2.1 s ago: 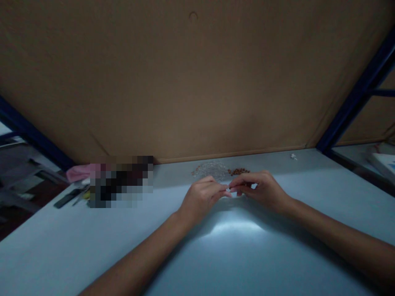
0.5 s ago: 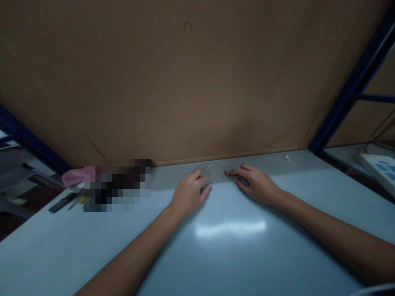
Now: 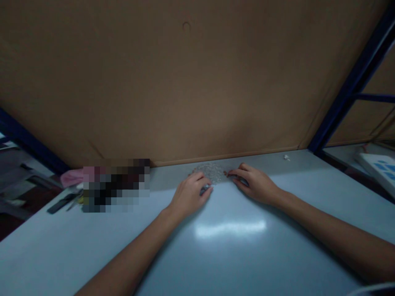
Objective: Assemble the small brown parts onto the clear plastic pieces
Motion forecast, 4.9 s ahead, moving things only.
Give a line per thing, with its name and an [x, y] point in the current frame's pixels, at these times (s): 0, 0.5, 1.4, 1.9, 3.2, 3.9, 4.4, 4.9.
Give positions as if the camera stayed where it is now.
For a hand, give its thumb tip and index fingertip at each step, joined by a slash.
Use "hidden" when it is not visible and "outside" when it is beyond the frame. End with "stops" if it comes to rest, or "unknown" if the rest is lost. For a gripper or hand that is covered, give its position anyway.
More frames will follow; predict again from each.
small clear plastic piece: hidden [211, 183] [221, 185] [221, 183] [222, 185] [204, 178] hidden hidden
left hand: [211, 189]/[211, 188] [211, 187]/[214, 182] [222, 191]/[225, 185] [223, 189]/[222, 181] [223, 190]/[222, 183] [204, 183]/[205, 176] [193, 183]/[192, 184] [197, 181]/[195, 178]
right hand: [237, 181]/[228, 175] [235, 180]/[229, 178] [229, 182]/[223, 180] [226, 183]/[224, 181] [225, 185]/[222, 183] [238, 175]/[232, 175] stops

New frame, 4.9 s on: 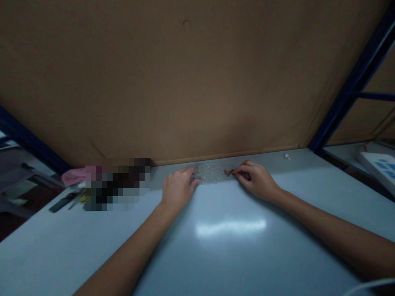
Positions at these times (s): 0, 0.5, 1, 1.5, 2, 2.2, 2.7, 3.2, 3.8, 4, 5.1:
small clear plastic piece: hidden hidden hidden hidden hidden hidden [217, 180] [219, 181] [220, 179] [221, 180] [201, 169]
left hand: [197, 179]/[195, 177] [208, 184]/[208, 178] [210, 184]/[210, 178] [210, 184]/[212, 181] [211, 181]/[216, 172] [212, 182]/[217, 173] [217, 184]/[222, 177] [220, 186]/[224, 182] [221, 186]/[222, 177] [221, 185]/[222, 177] [202, 175]/[204, 167]
right hand: [238, 174]/[232, 175] [237, 175]/[232, 175] [237, 175]/[232, 175] [237, 176]/[231, 174] [234, 180]/[227, 174] [234, 180]/[227, 176] [233, 181]/[229, 178] [228, 176]/[229, 176] [226, 179]/[226, 178] [226, 180]/[225, 179] [231, 180]/[224, 178]

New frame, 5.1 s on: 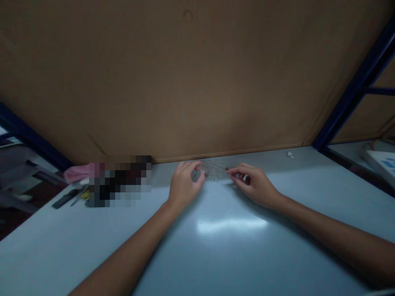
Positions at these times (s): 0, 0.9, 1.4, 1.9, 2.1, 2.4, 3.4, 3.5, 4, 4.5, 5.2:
small clear plastic piece: hidden hidden hidden [208, 171] [215, 177] [220, 179] [221, 181] [222, 181] [224, 184] stops
small brown part: hidden hidden hidden hidden hidden hidden hidden [235, 169] [229, 184] stops
left hand: [204, 173]/[205, 165] [198, 181]/[201, 173] [202, 177]/[203, 176] [210, 175]/[211, 170] [216, 179]/[218, 175] [221, 182]/[223, 180] [223, 185]/[224, 182] [224, 186]/[223, 181] [226, 189]/[226, 185] [228, 190]/[228, 187] [227, 189]/[230, 187]
right hand: [232, 178]/[226, 176] [236, 177]/[229, 178] [236, 177]/[230, 177] [243, 171]/[237, 169] [241, 173]/[236, 170] [242, 173]/[242, 171] [241, 169]/[241, 170] [238, 170]/[238, 171] [228, 185]/[231, 185] stops

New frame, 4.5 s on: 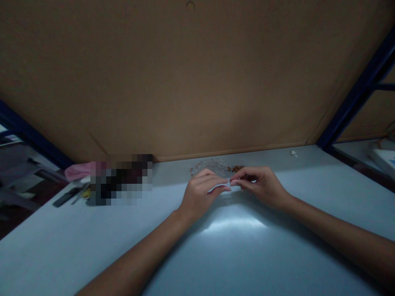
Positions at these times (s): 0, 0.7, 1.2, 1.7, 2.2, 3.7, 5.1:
small clear plastic piece: [228, 184] [229, 183] [230, 184] [218, 174] hidden hidden hidden
small brown part: [231, 182] [231, 181] [232, 182] [218, 173] hidden hidden hidden
left hand: [231, 189]/[230, 186] [230, 188]/[232, 186] [231, 187]/[233, 184] [218, 178]/[219, 170] [203, 174]/[205, 171] [219, 185]/[220, 183] [227, 187]/[226, 183]
right hand: [232, 182]/[232, 185] [231, 181]/[231, 182] [232, 178]/[233, 183] [235, 168]/[231, 173] [236, 172]/[236, 178] [243, 172]/[241, 172] [232, 177]/[229, 174]

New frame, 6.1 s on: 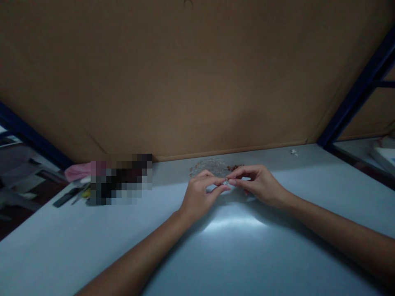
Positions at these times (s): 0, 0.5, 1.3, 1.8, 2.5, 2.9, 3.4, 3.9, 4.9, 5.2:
small clear plastic piece: [226, 183] [204, 170] hidden hidden hidden hidden hidden hidden hidden hidden
small brown part: [228, 180] [206, 172] hidden hidden hidden hidden hidden hidden hidden hidden
left hand: [229, 187]/[229, 184] [205, 171]/[205, 170] [213, 180]/[214, 176] [223, 188]/[226, 178] [221, 186]/[222, 182] [222, 186]/[223, 182] [219, 181]/[225, 175] [223, 182]/[225, 184] [224, 182]/[224, 174] [225, 184]/[227, 178]
right hand: [229, 183]/[226, 182] [235, 175]/[229, 170] [238, 174]/[232, 171] [241, 174]/[233, 171] [243, 172]/[236, 168] [241, 173]/[235, 169] [240, 172]/[237, 170] [239, 172]/[236, 172] [230, 181]/[228, 174] [231, 182]/[227, 174]

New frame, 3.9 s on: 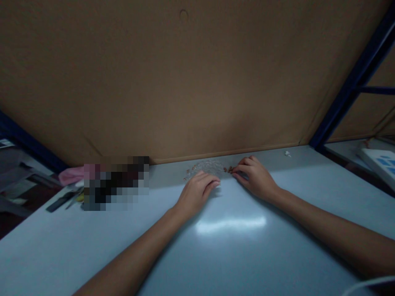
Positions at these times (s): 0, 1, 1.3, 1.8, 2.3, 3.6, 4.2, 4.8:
small brown part: hidden hidden hidden hidden hidden hidden [232, 174] [224, 181]
left hand: [219, 184]/[221, 185] [221, 183]/[220, 175] [221, 185]/[223, 179] [222, 186]/[224, 180] [221, 185]/[222, 178] [214, 185]/[220, 174] [219, 187]/[220, 185] [224, 188]/[222, 179]
right hand: [235, 174]/[233, 174] [226, 182]/[224, 175] [228, 183]/[224, 175] [227, 182]/[224, 175] [228, 180]/[224, 174] [239, 173]/[233, 172] [235, 175]/[232, 175] [226, 184]/[223, 183]

